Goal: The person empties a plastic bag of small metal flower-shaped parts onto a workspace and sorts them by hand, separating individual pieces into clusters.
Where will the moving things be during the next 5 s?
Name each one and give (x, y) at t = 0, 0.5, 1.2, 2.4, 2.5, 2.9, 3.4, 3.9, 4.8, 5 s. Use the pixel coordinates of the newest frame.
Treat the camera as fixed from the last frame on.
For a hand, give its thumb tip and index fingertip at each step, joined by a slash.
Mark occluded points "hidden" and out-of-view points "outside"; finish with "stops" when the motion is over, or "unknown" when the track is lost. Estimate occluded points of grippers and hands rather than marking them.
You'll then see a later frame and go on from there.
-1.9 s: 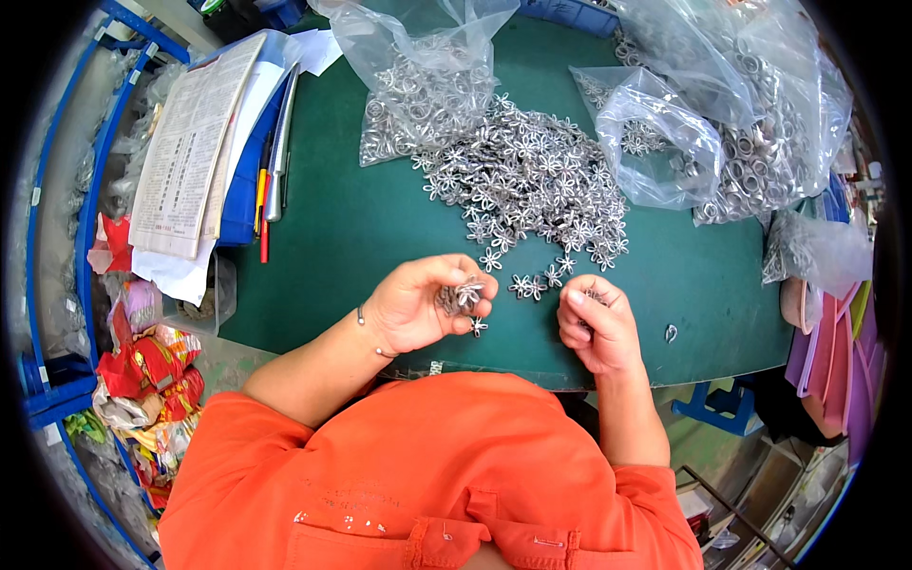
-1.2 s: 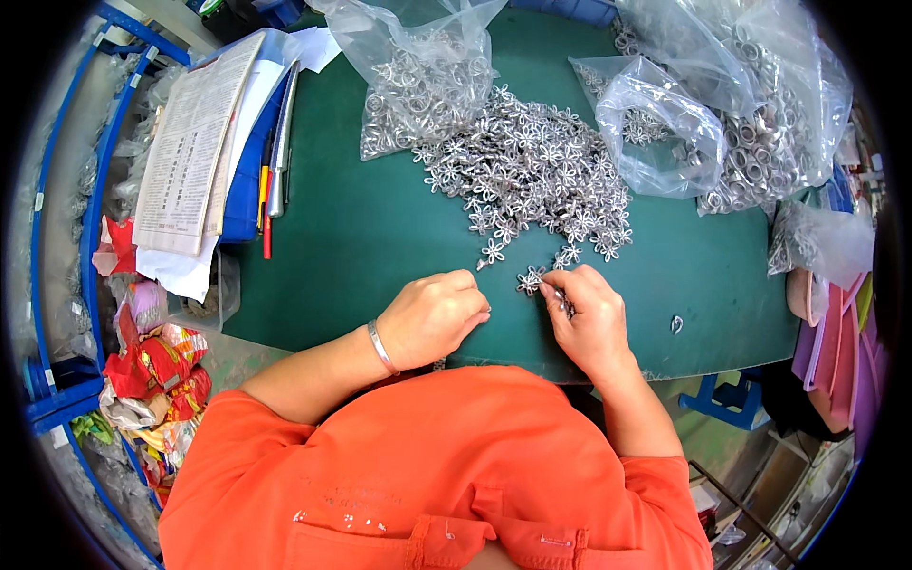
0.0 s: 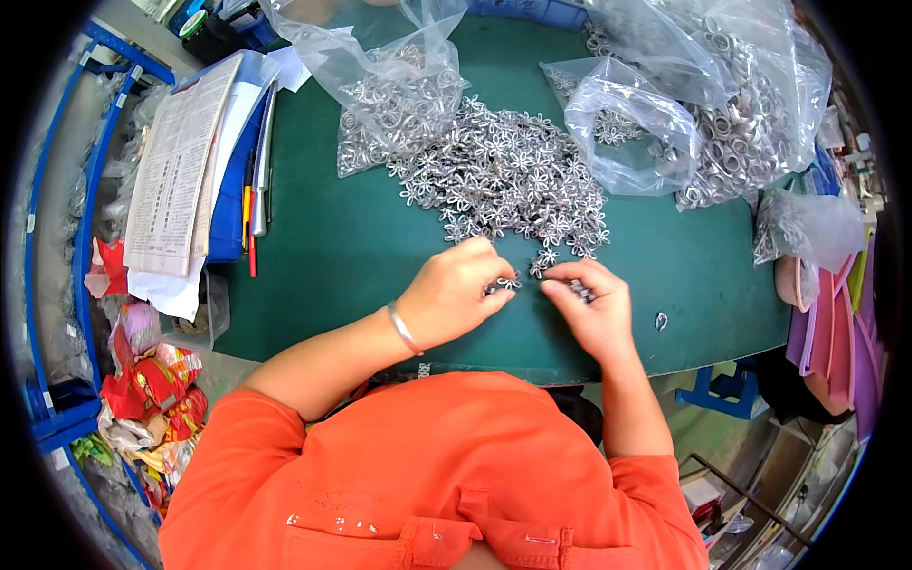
bunch of silver metal flowers: (493, 286) (466, 292) hidden (549, 265) (602, 205) hidden hidden hidden hidden hidden
small metal stud: hidden hidden hidden hidden hidden hidden hidden (460, 303) (524, 59) (535, 10)
left hand: (509, 293)/(504, 279) (481, 293)/(474, 286) (499, 311)/(495, 304) (522, 289)/(523, 262) (502, 276)/(505, 258) (466, 266)/(465, 226) (476, 266)/(488, 248) (465, 265)/(466, 257) (449, 276)/(449, 268) (447, 272)/(446, 266)
right hand: (543, 285)/(549, 268) (538, 287)/(541, 280) (535, 283)/(538, 277) (571, 230)/(550, 222) (625, 184)/(607, 171) (606, 152)/(603, 139) (532, 285)/(532, 257) (528, 321)/(530, 303) (507, 265)/(503, 259) (571, 27)/(556, 17)

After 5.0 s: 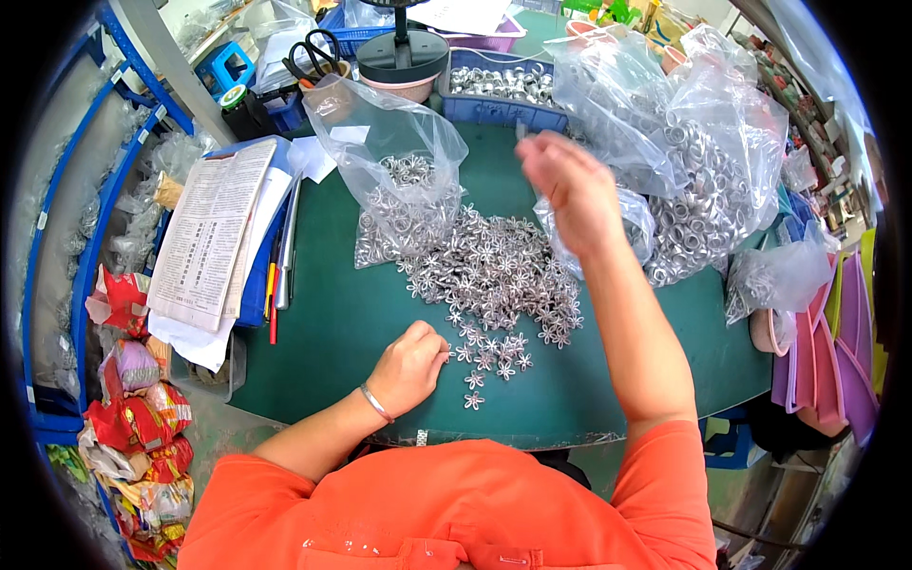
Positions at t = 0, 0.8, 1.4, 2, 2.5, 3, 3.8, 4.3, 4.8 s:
bunch of silver metal flowers: hidden (462, 354) (446, 383) (466, 383) (464, 387) (484, 385) (483, 390) (477, 378) (448, 360)
bunch of silver metal flowers: hidden hidden hidden (506, 403) (551, 382) (498, 383) (509, 387) (507, 383) hidden
left hand: (443, 354)/(442, 349) (448, 349)/(457, 350) (440, 383)/(445, 379) (457, 371)/(467, 381) (461, 374)/(467, 381) (477, 392)/(479, 378) (478, 386)/(473, 390) (467, 372)/(475, 382) (474, 365)/(477, 358)
right hand: (547, 148)/(537, 137) (500, 406)/(496, 395) (531, 391)/(531, 384) (505, 398)/(509, 399) (557, 372)/(550, 373) (505, 386)/(509, 376) (508, 391)/(514, 384) (510, 389)/(515, 387) (533, 363)/(534, 362)

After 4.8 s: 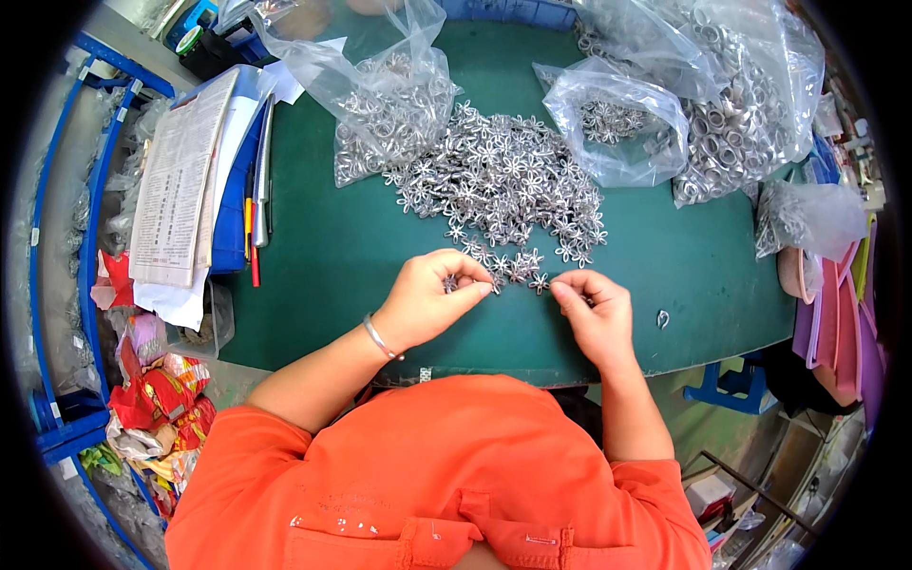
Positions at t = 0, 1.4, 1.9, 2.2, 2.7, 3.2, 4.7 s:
bunch of silver metal flowers: (452, 284) hidden hidden hidden (465, 301) (420, 292) (429, 289)
left hand: (482, 289)/(485, 280) (478, 314)/(483, 302) (452, 301)/(453, 296) (451, 299)/(449, 293) (457, 287)/(466, 296) (437, 264)/(441, 270) (451, 259)/(451, 272)
right hand: (551, 285)/(552, 284) (579, 293)/(571, 299) (536, 285)/(538, 278) (518, 283)/(518, 275) (523, 292)/(526, 267) (512, 294)/(521, 277) (528, 287)/(527, 278)

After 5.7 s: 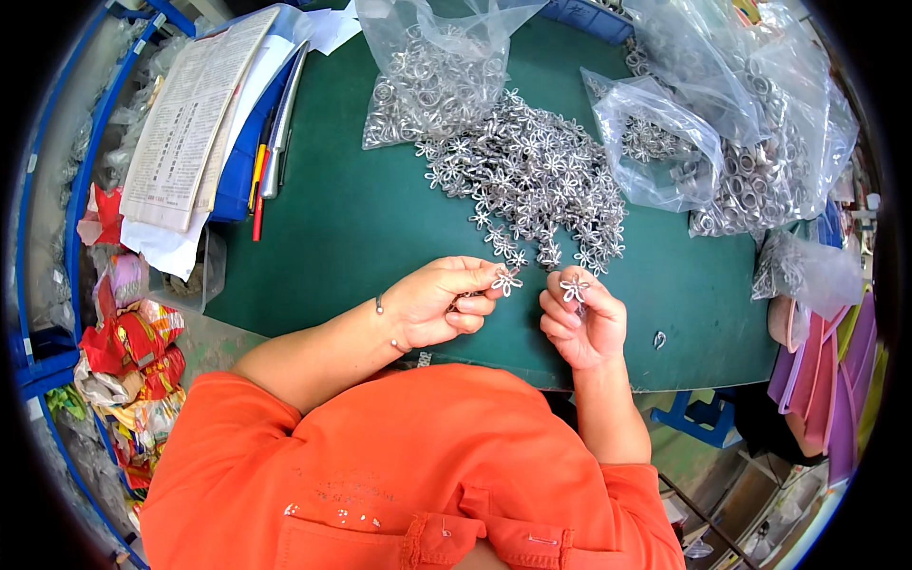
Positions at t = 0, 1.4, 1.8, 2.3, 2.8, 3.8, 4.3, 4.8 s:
bunch of silver metal flowers: (465, 298) hidden hidden (465, 283) (477, 282) (495, 279) (474, 250) (469, 254)
bunch of silver metal flowers: (574, 292) (601, 298) (577, 291) (595, 290) (589, 297) (577, 311) (592, 325) (587, 324)
left hand: (492, 266)/(498, 283) (488, 269)/(490, 262) (503, 281)/(498, 279) (501, 263)/(503, 266) (530, 258)/(540, 247) (508, 283)/(505, 279) (490, 245)/(492, 239) (485, 281)/(479, 272)
right hand: (583, 280)/(575, 284) (616, 274)/(608, 267) (552, 270)/(559, 262) (560, 280)/(564, 279) (546, 262)/(553, 245) (561, 295)/(563, 288) (572, 300)/(567, 304) (594, 297)/(583, 302)

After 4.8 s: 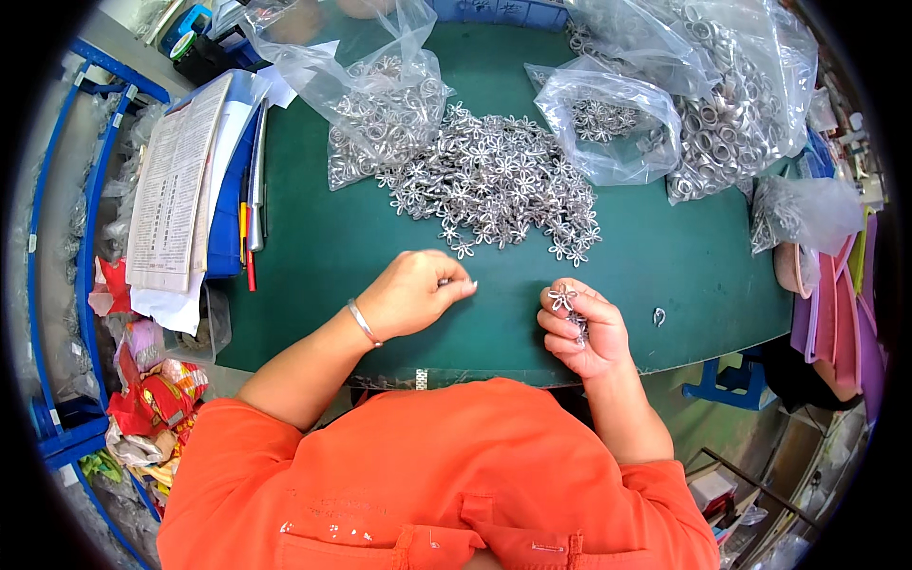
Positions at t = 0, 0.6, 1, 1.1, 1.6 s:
bunch of silver metal flowers: (445, 270) (438, 276) (433, 281) (416, 292) (413, 285)
left hand: (469, 292)/(462, 285) (462, 300)/(458, 294) (444, 269)/(451, 275) (426, 259)/(436, 266) (422, 254)/(430, 258)
right hand: (576, 288)/(565, 296) (567, 290)/(560, 298) (470, 259)/(472, 237) (466, 258)/(468, 243) (478, 278)/(484, 268)

